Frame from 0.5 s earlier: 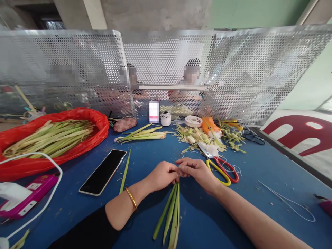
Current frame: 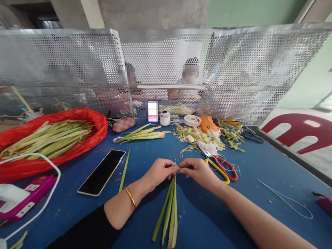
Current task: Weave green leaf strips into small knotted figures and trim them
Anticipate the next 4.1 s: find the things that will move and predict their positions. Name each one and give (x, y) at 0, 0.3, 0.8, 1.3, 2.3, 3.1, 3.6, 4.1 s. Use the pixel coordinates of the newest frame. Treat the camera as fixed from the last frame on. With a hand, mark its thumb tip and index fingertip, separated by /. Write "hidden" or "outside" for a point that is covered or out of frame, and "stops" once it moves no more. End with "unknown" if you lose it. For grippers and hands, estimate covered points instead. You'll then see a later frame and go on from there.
bundle of green leaf strips tied with string: (171, 206) (171, 203) (171, 205) (166, 203) (167, 196) (165, 199) (165, 199) (165, 184)
left hand: (180, 168)/(179, 174) (179, 169)/(179, 169) (176, 170)/(178, 171) (174, 167)/(174, 171) (169, 165)/(170, 170) (174, 167)/(173, 172) (177, 162)/(175, 167) (180, 163)/(179, 164)
right hand: (180, 170)/(178, 169) (180, 173)/(182, 177) (181, 170)/(174, 167) (178, 171)/(174, 170) (193, 181)/(191, 182) (178, 174)/(180, 176) (177, 173)/(176, 173) (183, 158)/(182, 160)

